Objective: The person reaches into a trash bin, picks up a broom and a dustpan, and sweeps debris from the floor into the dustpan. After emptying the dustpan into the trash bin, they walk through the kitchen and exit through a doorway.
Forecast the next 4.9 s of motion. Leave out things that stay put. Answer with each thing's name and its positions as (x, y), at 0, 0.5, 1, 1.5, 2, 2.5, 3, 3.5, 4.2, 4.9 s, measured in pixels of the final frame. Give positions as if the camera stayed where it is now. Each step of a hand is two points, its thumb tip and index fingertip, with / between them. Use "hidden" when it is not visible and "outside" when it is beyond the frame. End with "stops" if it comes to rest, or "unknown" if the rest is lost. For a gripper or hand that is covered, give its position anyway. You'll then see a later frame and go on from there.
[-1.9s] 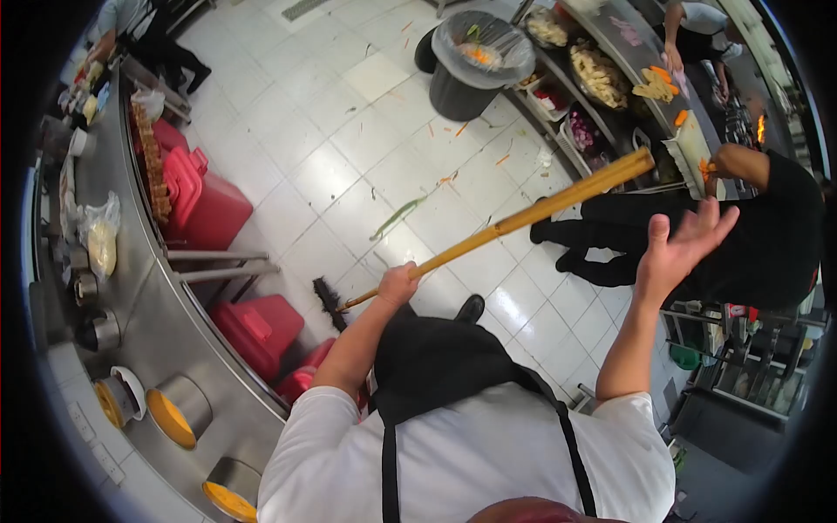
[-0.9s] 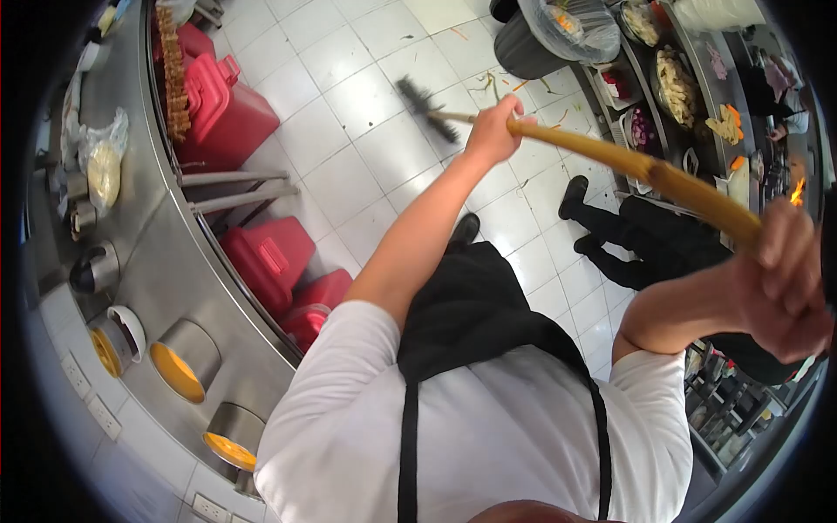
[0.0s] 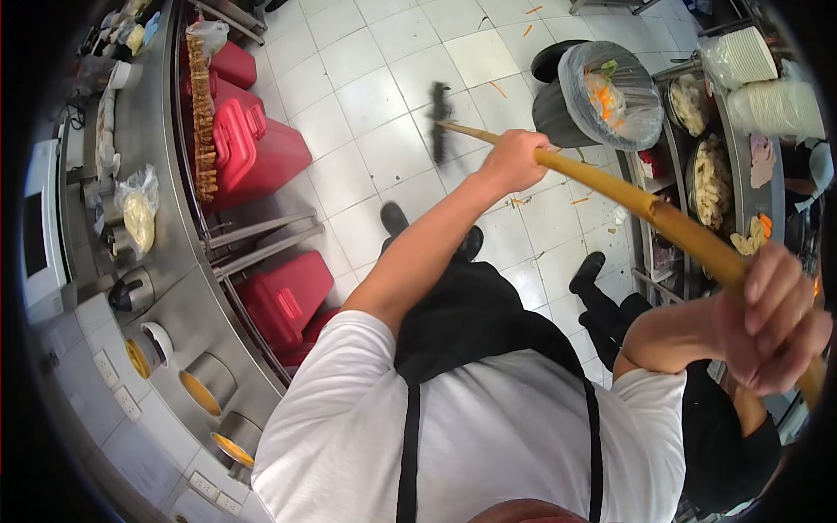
broom with wooden handle and black bristles: (556, 161) (418, 9) outside outside outside outside outside outside outside outside
left hand: (548, 151)/(535, 154) (435, 52)/(432, 51) outside outside outside outside outside outside outside outside
right hand: (792, 361)/(780, 334) outside unknown

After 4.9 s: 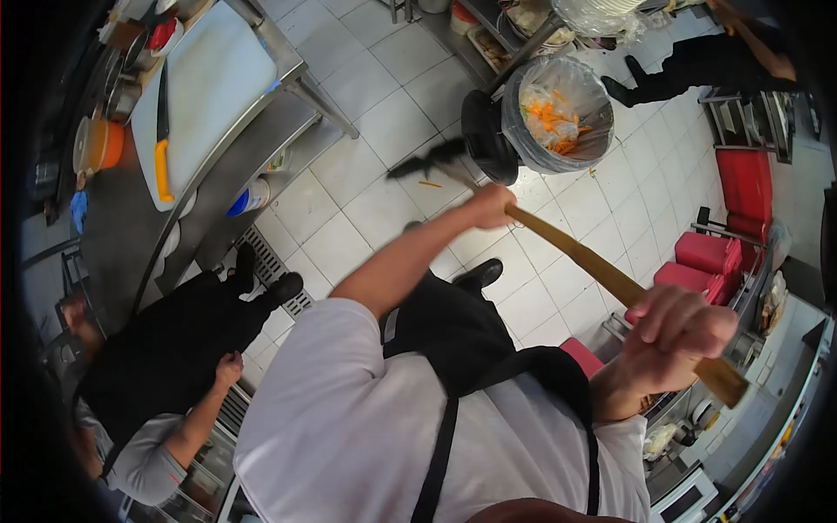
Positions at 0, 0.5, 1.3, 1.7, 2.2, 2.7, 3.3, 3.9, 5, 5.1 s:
broom with wooden handle and black bristles: (523, 217) (554, 280) (670, 323) (630, 392) (657, 337) (730, 302) (749, 244) (727, 167) (756, 211) (759, 221)
left hand: (511, 215)/(505, 210) (540, 262)/(522, 266) (644, 288)/(634, 289) (604, 353)/(598, 355) (609, 310)/(606, 310) (704, 280)/(697, 281) (725, 234)/(720, 233) (689, 154)/(688, 156) (725, 205)/(724, 205) (731, 214)/(730, 214)
right hand: (710, 354)/(686, 327) (729, 435)/(718, 416) (742, 398)/(734, 398) (703, 454)/(699, 450) (723, 365)/(717, 365) (773, 358)/(768, 358) (800, 304)/(796, 306) (780, 210)/(776, 212) (803, 250)/(799, 250) (804, 274)/(801, 267)

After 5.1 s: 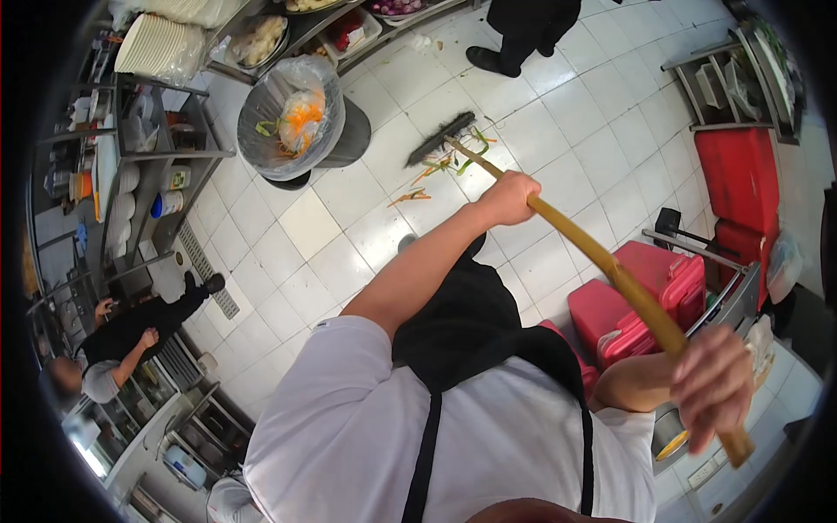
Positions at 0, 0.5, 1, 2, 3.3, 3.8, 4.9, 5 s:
broom with wooden handle and black bristles: (543, 209) (502, 290) (559, 343) (747, 212) (745, 18) outside outside outside
left hand: (536, 200)/(527, 200) (534, 247)/(514, 247) (570, 292)/(557, 290) (708, 209)/(703, 204) (720, 25)/(719, 25) outside outside outside
right hand: (698, 450)/(704, 408) outside outside (807, 339)/(804, 323) unknown

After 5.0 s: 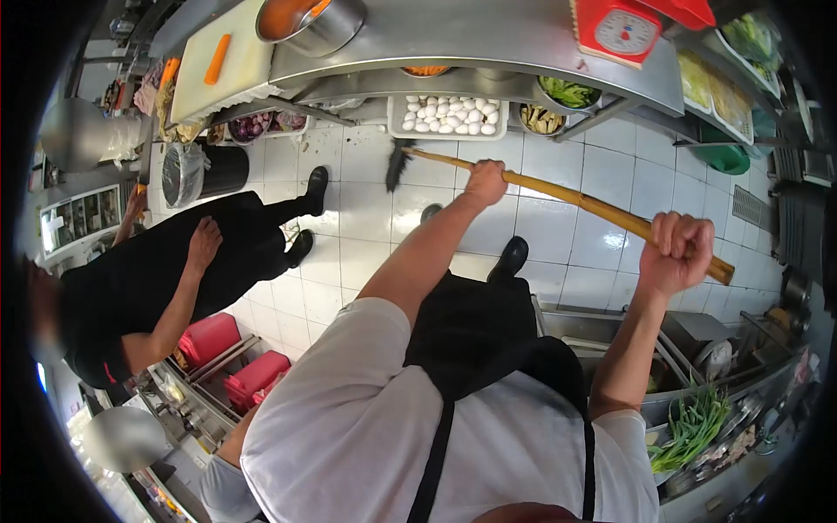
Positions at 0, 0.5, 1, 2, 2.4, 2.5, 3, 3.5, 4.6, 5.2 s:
broom with wooden handle and black bristles: (526, 182) (372, 166) (372, 147) (302, 143) (266, 190) (261, 197) (295, 210) (190, 192) (149, 207) (152, 235)
left hand: (510, 173)/(500, 177) (379, 171)/(377, 172) (399, 150)/(403, 147) (329, 142)/(330, 141) (289, 187)/(290, 186) (288, 191)/(288, 190) (330, 205)/(329, 203) (234, 177)/(234, 175) (177, 200)/(180, 198) (187, 214)/(184, 210)
right hand: (710, 231)/(688, 244) (445, 114)/(442, 137) (510, 78)/(514, 121) (315, 90)/(322, 109) (264, 163)/(265, 169) (267, 172)/(269, 177) (279, 192)/(286, 209) (97, 193)/(105, 203) (83, 264)/(84, 253) (128, 291)/(129, 288)

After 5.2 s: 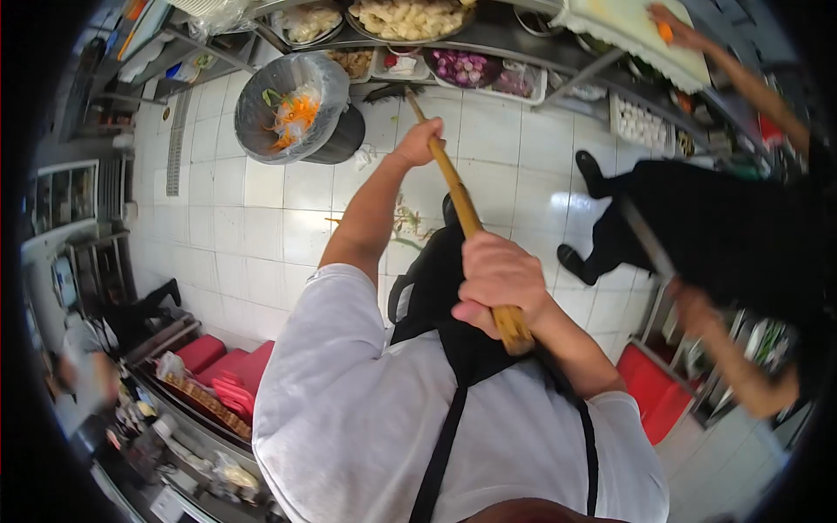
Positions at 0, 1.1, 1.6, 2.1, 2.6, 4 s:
broom with wooden handle and black bristles: (439, 154) (337, 338) (272, 397) (271, 385) (234, 406) (429, 372)
black long-handled dustpan: hidden hidden (423, 441) (423, 441) (423, 441) (554, 427)
left hand: (448, 146)/(440, 138) (393, 295)/(382, 285) (335, 362)/(330, 351) (347, 360)/(339, 347) (308, 377)/(298, 366) (425, 378)/(413, 376)
right hand: (459, 314)/(478, 298) (295, 476)/(309, 480) outside (187, 473)/(197, 480) (181, 513)/(179, 511) (570, 460)/(546, 466)

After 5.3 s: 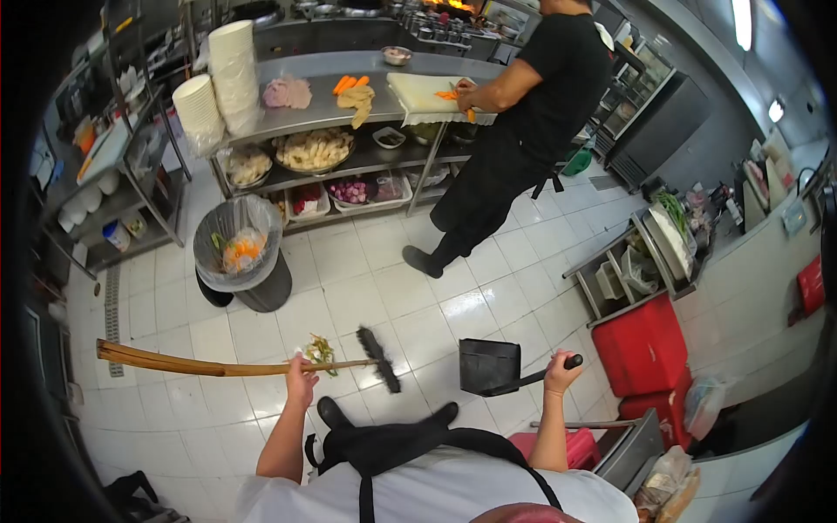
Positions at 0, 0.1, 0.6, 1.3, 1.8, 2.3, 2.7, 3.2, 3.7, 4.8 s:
broom with wooden handle and black bristles: (275, 369) (259, 367) (244, 321) (226, 310) (209, 311) (203, 317) (201, 308) stops
black long-handled dustpan: (493, 369) (480, 366) (432, 391) (379, 384) (341, 407) (338, 404) (333, 397) stops
left hand: (299, 357)/(304, 363) (278, 354)/(285, 361) (252, 302)/(260, 307) (248, 305)/(243, 308) (233, 306)/(229, 310) (220, 312)/(222, 319) (221, 302)/(223, 310) stops
right hand: (562, 351)/(560, 361) (550, 355)/(547, 368) (474, 370)/(474, 382) (407, 390)/(408, 398) (363, 421)/(367, 427) (342, 410)/(349, 418) (330, 403)/(340, 410) stops

